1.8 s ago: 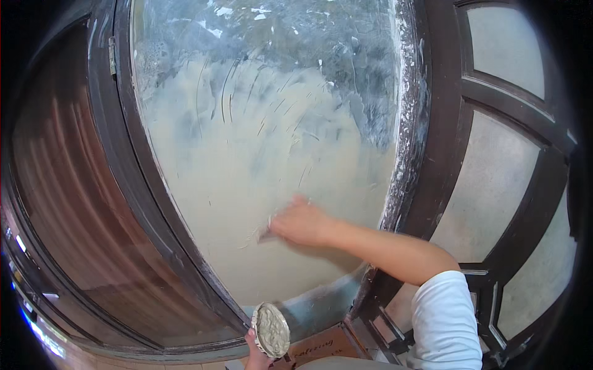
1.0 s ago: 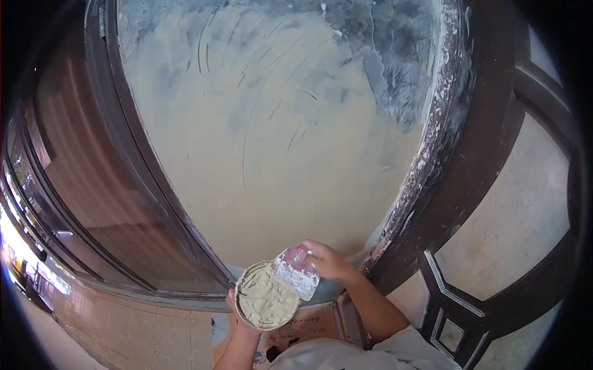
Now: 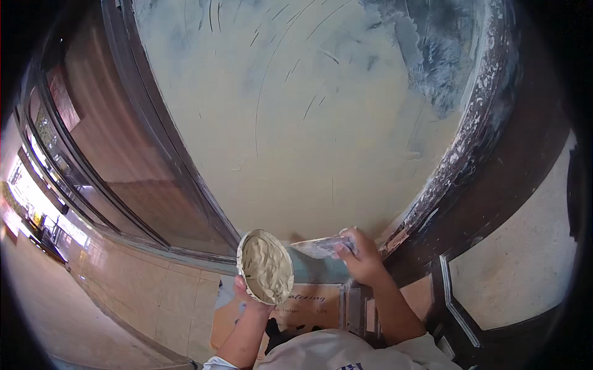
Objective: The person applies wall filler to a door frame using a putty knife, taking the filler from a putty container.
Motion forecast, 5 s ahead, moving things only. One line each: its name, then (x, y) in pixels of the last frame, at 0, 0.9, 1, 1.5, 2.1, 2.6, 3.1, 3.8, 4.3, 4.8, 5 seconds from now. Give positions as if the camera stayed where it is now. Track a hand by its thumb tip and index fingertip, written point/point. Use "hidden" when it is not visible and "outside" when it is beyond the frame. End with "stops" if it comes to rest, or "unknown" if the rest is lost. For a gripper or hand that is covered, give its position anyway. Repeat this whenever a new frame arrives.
round container of beige putty: (265, 268) (243, 271) (241, 269) (246, 273) (231, 275) (208, 275) (206, 267) (207, 264) (211, 268) (214, 267) (218, 269)
red plastic putty knife: (323, 247) (289, 245) (285, 241) (291, 249) (311, 242) (291, 183) (280, 151) (280, 112) (282, 98) (288, 131) (258, 185)
left hand: (233, 276)/(257, 243) (219, 292)/(238, 242) (215, 290)/(237, 240) (214, 266)/(250, 247) (198, 265)/(237, 250) (176, 270)/(209, 252) (174, 262)/(207, 243) (176, 256)/(208, 240) (181, 259)/(215, 242) (184, 259)/(219, 244) (187, 259)/(223, 246)
right hand: (336, 245)/(340, 240) (296, 273)/(288, 260) (292, 271)/(283, 258) (293, 253)/(296, 246) (322, 244)/(324, 236) (300, 188)/(309, 179) (293, 153)/(300, 138) (297, 111)/(308, 104) (304, 97)/(310, 86) (305, 134)/(312, 123) (271, 192)/(272, 183)

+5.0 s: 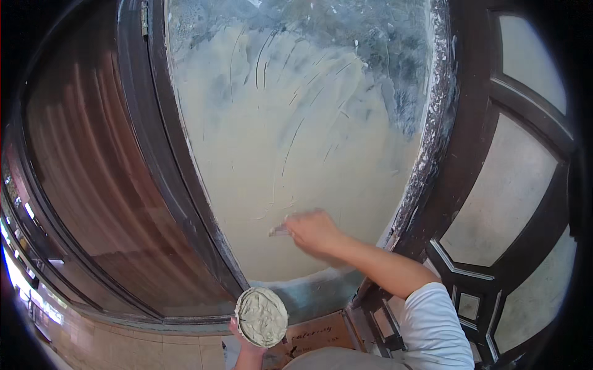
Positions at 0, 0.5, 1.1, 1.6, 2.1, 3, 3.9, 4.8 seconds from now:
round container of beige putty: (261, 317) (253, 317) (244, 315) (251, 314) (261, 314) hidden (325, 305) (297, 306)
red plastic putty knife: (280, 229) (266, 243) (283, 188) (312, 135) (333, 167) (329, 275) (352, 262) (336, 275)
left hand: (228, 318)/(257, 295) (221, 320)/(247, 297) (212, 316)/(239, 294) (219, 312)/(247, 291) (227, 315)/(254, 291) unknown
right hand: (295, 232)/(291, 224) (280, 236)/(282, 233) (302, 173)/(305, 160) (333, 121)/(339, 106) (352, 157)/(358, 146) (333, 267)/(327, 258) (364, 259)/(363, 250) (352, 282)/(342, 278)

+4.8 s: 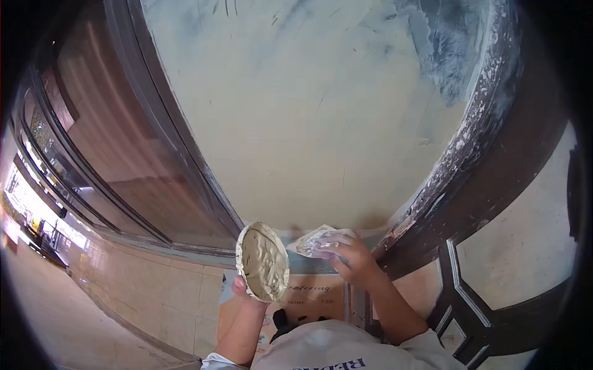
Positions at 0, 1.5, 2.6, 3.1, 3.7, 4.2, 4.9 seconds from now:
round container of beige putty: (262, 263) (242, 255) (275, 268) (247, 256) (205, 242) (200, 238) (205, 237)
red plastic putty knife: (317, 242) (284, 230) (319, 243) (364, 169) outside outside outside
left hand: (230, 276)/(256, 240) (223, 272)/(243, 226) (244, 258)/(276, 241) (212, 248)/(245, 230) (174, 236)/(202, 219) (174, 231)/(201, 218) (178, 229)/(204, 217)
right hand: (333, 257)/(322, 248) (288, 257)/(282, 250) (326, 253)/(326, 245) (380, 165)/(377, 149) outside outside outside

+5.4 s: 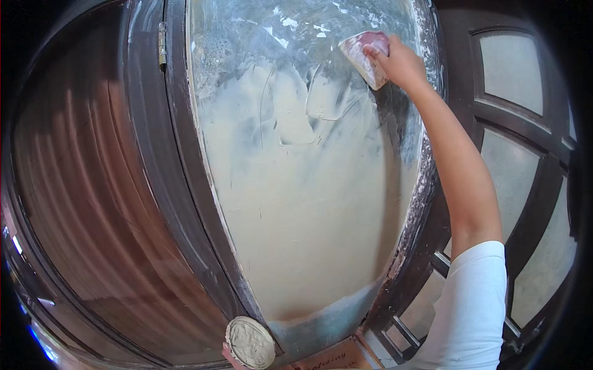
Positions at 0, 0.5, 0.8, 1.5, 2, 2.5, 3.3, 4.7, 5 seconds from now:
round container of beige putty: (250, 343) (254, 341) (250, 343) (257, 339) (251, 340) (249, 346) (242, 358) (246, 363) (249, 360)
red plastic putty knife: (365, 56) (347, 66) (294, 153) (304, 70) (352, 63) (262, 112) (299, 136) (319, 187) (372, 128)
right hand: (365, 51)/(386, 45) (342, 71)/(362, 57) (298, 145)/(308, 121) (311, 68)/(328, 59) (357, 61)/(373, 57) (288, 102)/(288, 86) (322, 137)/(326, 119) (346, 173)/(348, 160) (372, 138)/(377, 126)

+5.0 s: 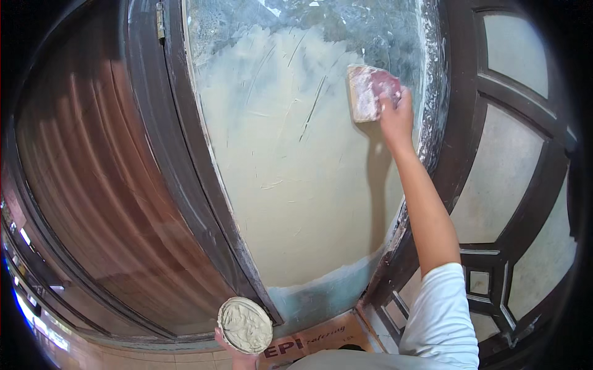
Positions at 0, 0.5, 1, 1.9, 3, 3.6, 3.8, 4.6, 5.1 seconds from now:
round container of beige putty: (246, 325) (249, 325) (294, 316) (340, 319) (368, 317) (353, 315) (331, 314) (313, 292) (306, 290)
red plastic putty knife: (372, 92) (359, 198) (316, 287) (383, 275) (392, 296) (379, 293) (363, 297) (346, 264) (349, 267)
left hand: (213, 328)/(234, 304) (219, 326)/(240, 303) (257, 317)/(286, 291) (310, 329)/(328, 300) (347, 332)/(347, 300) (338, 324)/(339, 297) (314, 320)/(317, 298) (282, 290)/(306, 273) (273, 280)/(303, 267)
right hand: (371, 102)/(377, 90) (372, 201)/(378, 188) (322, 275)/(318, 266) (393, 278)/(386, 266) (403, 285)/(400, 281) (392, 293)/(392, 286) (376, 297)/(374, 291) (357, 265)/(352, 264) (360, 269)/(353, 262)

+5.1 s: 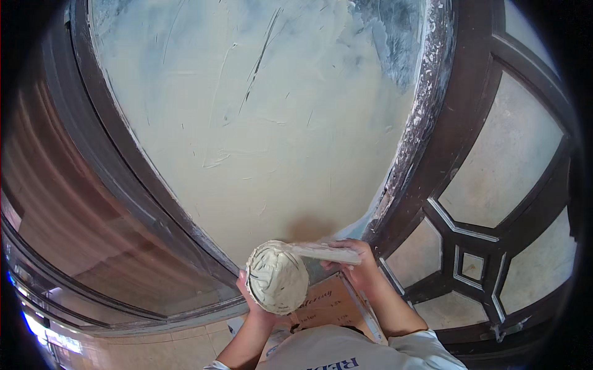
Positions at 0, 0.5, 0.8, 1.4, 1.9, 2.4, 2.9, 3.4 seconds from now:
round container of beige putty: (276, 277) (271, 281) (280, 276) (305, 269) (296, 272) (295, 273) (288, 271) (289, 270)
red plastic putty knife: (324, 253) (300, 259) (319, 247) (380, 177) (385, 132) (394, 111) (388, 124) (393, 112)
left hand: (238, 269)/(273, 249) (235, 273)/(267, 254) (240, 270)/(275, 250) (264, 267)/(294, 242) (256, 277)/(277, 250) (256, 274)/(277, 248) (249, 275)/(270, 248) (250, 273)/(271, 246)
right hand: (337, 256)/(330, 247) (327, 263)/(316, 240) (344, 247)/(338, 234) (386, 187)/(385, 175) (396, 150)/(393, 139) (411, 118)/(408, 109) (400, 129)/(398, 122) (407, 123)/(406, 112)

